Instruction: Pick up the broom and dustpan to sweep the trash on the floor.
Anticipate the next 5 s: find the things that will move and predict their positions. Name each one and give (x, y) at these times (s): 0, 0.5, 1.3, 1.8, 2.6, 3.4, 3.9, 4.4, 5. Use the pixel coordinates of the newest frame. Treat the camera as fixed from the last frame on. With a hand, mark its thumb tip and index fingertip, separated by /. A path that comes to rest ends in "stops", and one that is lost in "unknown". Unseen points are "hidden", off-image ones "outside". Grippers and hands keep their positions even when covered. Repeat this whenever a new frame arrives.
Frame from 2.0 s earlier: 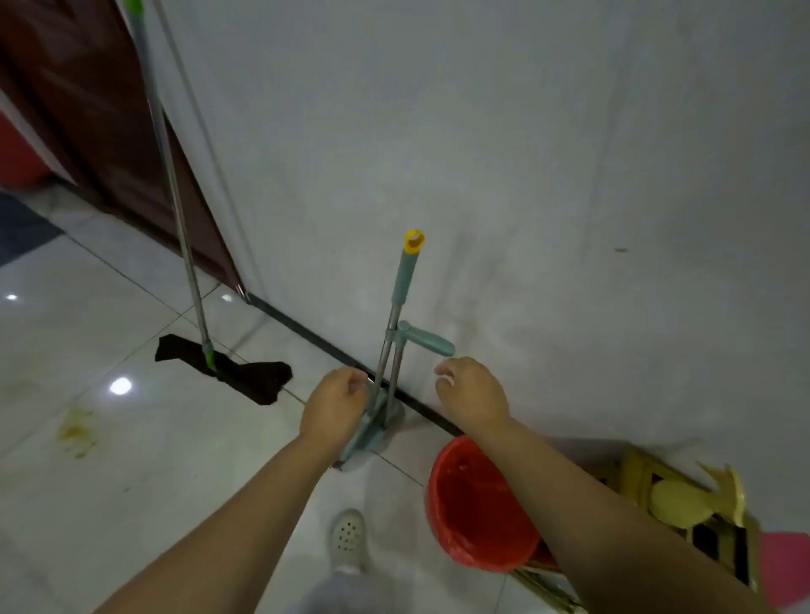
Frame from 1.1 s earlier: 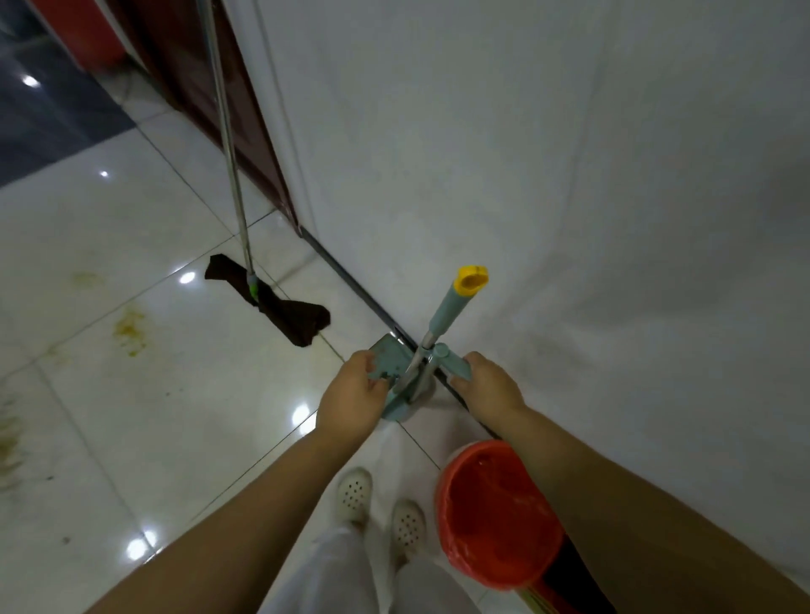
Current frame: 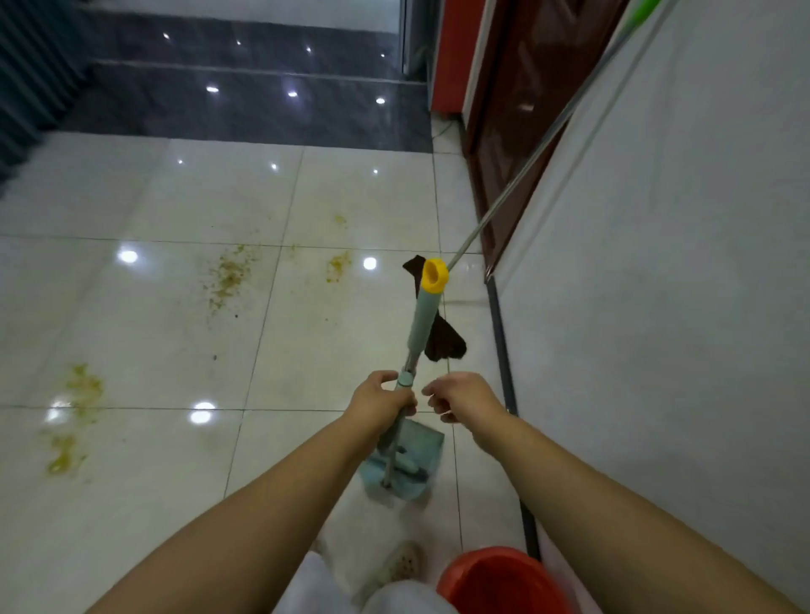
teal broom with yellow handle tip: (410, 365) (280, 357) (63, 314) (17, 298) (39, 330) (43, 318) (92, 256) (80, 265) (126, 203)
teal long-handled dustpan: (405, 458) (281, 448) (38, 390) (23, 426) outside outside (37, 361) (43, 347) (69, 263)
left hand: (413, 394)/(399, 375) (289, 371)/(296, 376) (82, 321)/(112, 328) outside outside outside outside outside (8, 235)/(2, 249)
right hand: (428, 393)/(423, 397) (267, 325)/(276, 358) (63, 300)/(63, 309) (56, 292)/(51, 292) (69, 318)/(65, 325) (68, 303)/(68, 307) (112, 241)/(115, 244) (107, 255)/(104, 256) (143, 193)/(147, 199)

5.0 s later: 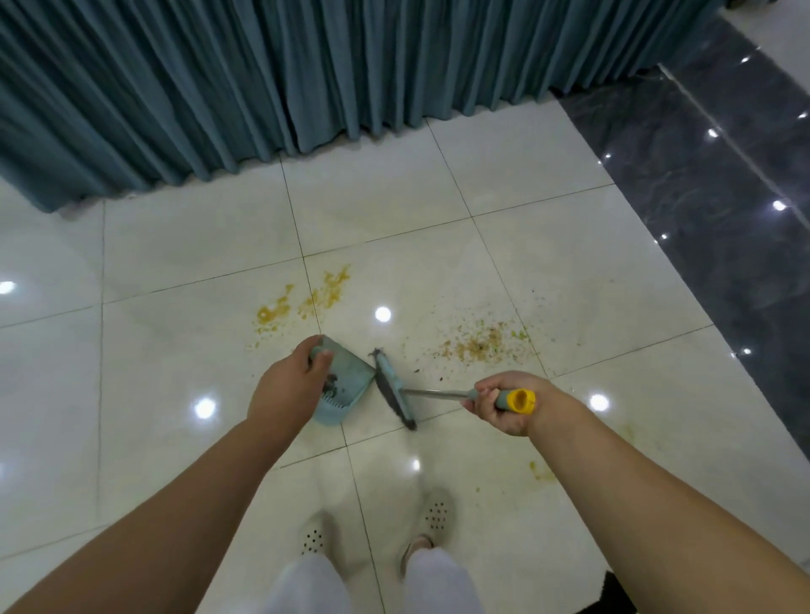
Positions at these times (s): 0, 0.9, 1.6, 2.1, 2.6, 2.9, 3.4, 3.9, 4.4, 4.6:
teal broom with yellow handle tip: (445, 395) (484, 320) (393, 262) (454, 263) (396, 226) (377, 212) (455, 247) (463, 237) (423, 147) (422, 135)
teal long-handled dustpan: (340, 381) (382, 330) (293, 243) (318, 234) (297, 208) (297, 197) (343, 183) (366, 178) (360, 112) (367, 94)
left hand: (324, 346)/(318, 330) (335, 270)/(339, 274) (274, 187)/(280, 205) (304, 170)/(310, 193) (281, 154)/(290, 173) (279, 149)/(284, 152) (330, 142)/(340, 152) (360, 130)/(361, 138) (351, 72)/(347, 81) (362, 67)/(356, 74)
right hand: (475, 393)/(471, 397) (520, 314)/(510, 317) (418, 259)/(414, 259) (478, 258)/(477, 268) (420, 223)/(418, 228) (401, 208)/(402, 211) (489, 245)/(483, 256) (494, 236)/(490, 251) (447, 149)/(444, 149) (445, 133)/(440, 140)

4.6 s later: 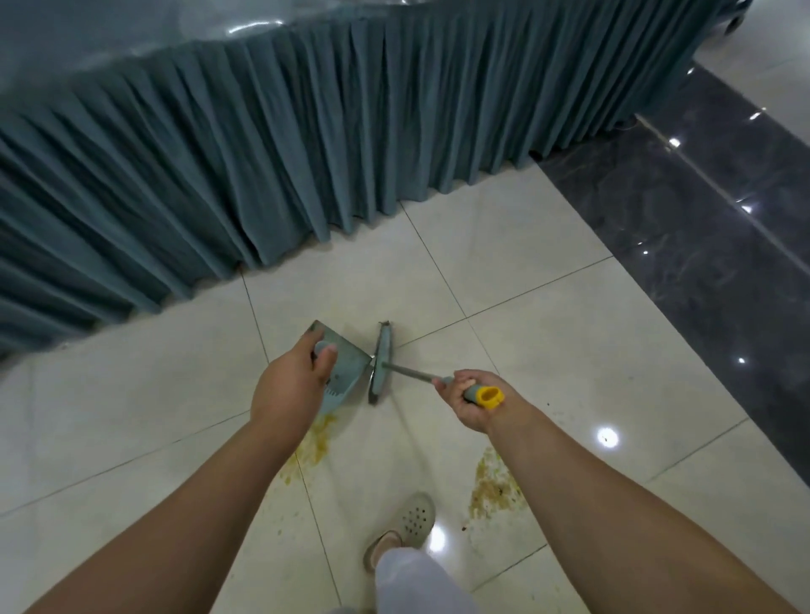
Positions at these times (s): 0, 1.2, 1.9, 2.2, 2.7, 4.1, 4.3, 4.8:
teal broom with yellow handle tip: (421, 376) (611, 458) (521, 276) (532, 257) (601, 325) (622, 205) (650, 220) (693, 245)
teal long-handled dustpan: (340, 368) (518, 341) (477, 221) (478, 174) (550, 185) (594, 128) (626, 140) (696, 154)
left hand: (330, 342)/(321, 331) (529, 288)/(513, 279) (486, 190)/(477, 191) (495, 174)/(488, 172) (559, 171)/(553, 176) (611, 120)/(598, 129) (639, 130)/(625, 140) (704, 140)/(697, 143)
right hand: (453, 378)/(446, 378) (667, 481)/(648, 477) (554, 290)/(546, 293) (563, 272)/(553, 270) (644, 348)/(617, 351) (653, 213)/(643, 218) (684, 233)/(673, 236) (735, 260)/(709, 274)

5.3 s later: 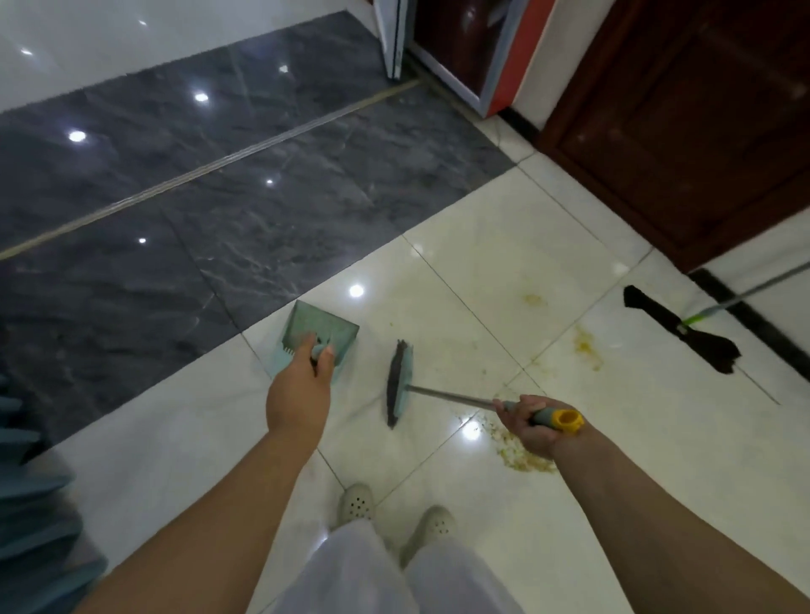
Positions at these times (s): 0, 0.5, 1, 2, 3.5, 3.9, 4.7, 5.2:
teal broom with yellow handle tip: (462, 399) (549, 462) (624, 508) (378, 334) (557, 361) (569, 380) (485, 257) (444, 178)
teal long-handled dustpan: (318, 341) (418, 372) (468, 412) (311, 249) (445, 225) (470, 236) (409, 194) (388, 133)
pile of yellow-brown food scraps: (519, 449) (519, 449) (555, 466) (527, 408) (527, 408) (541, 402) (532, 340) hidden
left hand: (324, 346)/(309, 331) (410, 374)/(395, 353) (456, 411)/(438, 386) (295, 251)/(286, 239) (446, 228)/(440, 220) (464, 231)/(459, 221) (402, 186)/(397, 180) (382, 122)/(376, 124)
right hand: (517, 398)/(505, 401) (611, 482)/(593, 479) (681, 526)/(662, 521) (415, 347)/(400, 351) (605, 385)/(582, 388) (608, 403)/(599, 402) (511, 275)/(503, 273) (462, 192)/(457, 189)

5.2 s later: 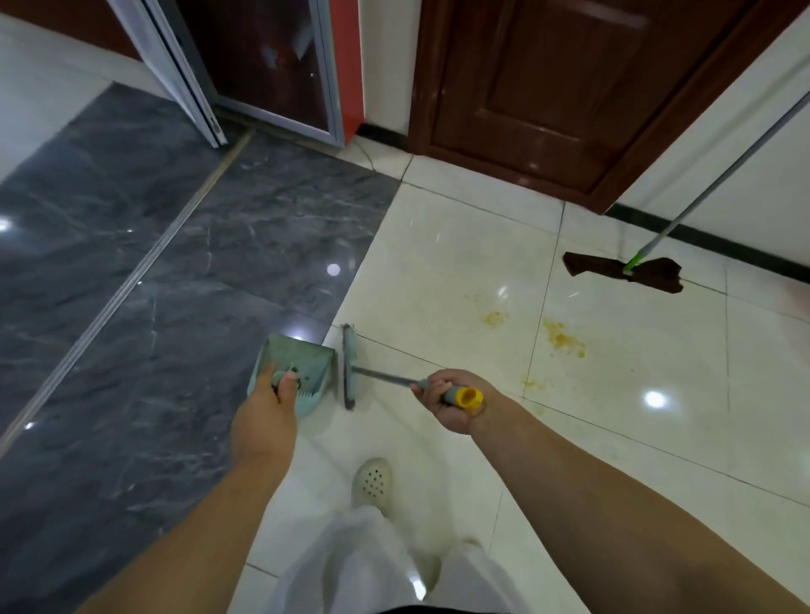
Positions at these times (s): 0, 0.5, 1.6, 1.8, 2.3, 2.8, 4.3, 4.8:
teal broom with yellow handle tip: (395, 379) (489, 361) (785, 504) (798, 484) (796, 477) outside (724, 613) outside
teal long-handled dustpan: (295, 372) (372, 313) (641, 358) (660, 361) (705, 376) (782, 401) (748, 445) (756, 456)
pile of yellow-brown food scraps: hidden hidden (608, 482) (612, 483) (612, 483) (612, 483) (603, 494) (611, 501)
left hand: (282, 373)/(271, 361) (369, 312)/(362, 311) (641, 348)/(617, 331) (661, 351)/(636, 334) (712, 374)/(684, 352) (780, 391)/(754, 369) (752, 437)/(730, 411) (762, 445)/(740, 418)
right hand: (427, 385)/(419, 385) (527, 376)/(521, 374) outside outside outside outside outside outside

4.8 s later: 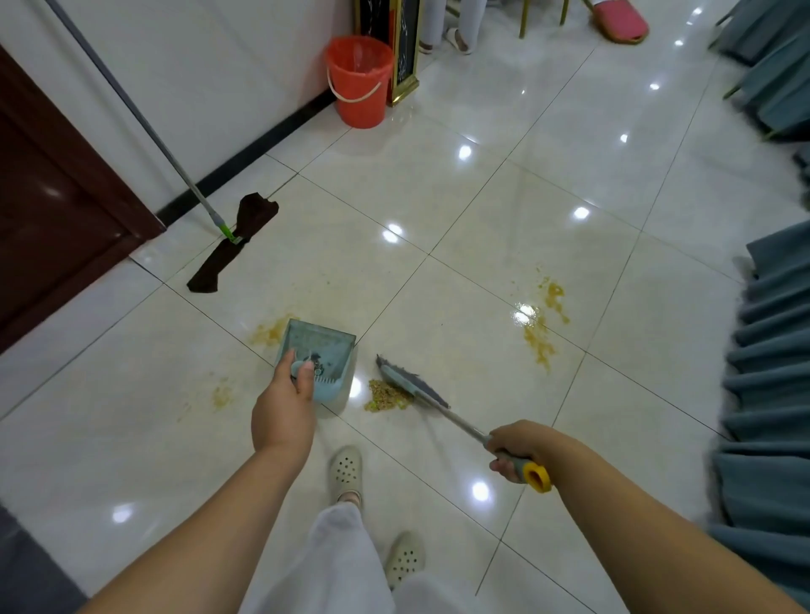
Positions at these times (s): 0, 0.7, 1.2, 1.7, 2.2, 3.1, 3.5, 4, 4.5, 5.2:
teal broom with yellow handle tip: (458, 420) (475, 302) (453, 369) (443, 454) (445, 463) (387, 447) (357, 503) (353, 492) (370, 518) (360, 541)
teal long-handled dustpan: (318, 360) (327, 287) (323, 325) (302, 436) (275, 461) (269, 493) (288, 502) (278, 510) (252, 544) (234, 561)
pile of yellow-brown food scraps: (389, 396) (387, 381) (387, 381) (376, 419) (373, 421) (310, 443) (292, 466) (267, 496) (239, 533) (224, 552)
left hand: (301, 361)/(287, 348) (306, 290)/(295, 284) (303, 329)/(289, 320) (276, 444)/(260, 426) (248, 471)/(238, 449) (242, 474)/(246, 453) (267, 464)/(270, 442) (245, 489)/(249, 464) (221, 530)/(230, 499) (203, 537)/(213, 507)
right hand: (492, 450)/(496, 455) (490, 318)/(494, 324) (474, 400)/(481, 405) (483, 483)/(480, 487) (466, 495)/(471, 501) (407, 480)/(411, 486) (381, 541)/(387, 539) (393, 526)/(385, 529) (414, 566)/(420, 574) (386, 593)/(390, 595)

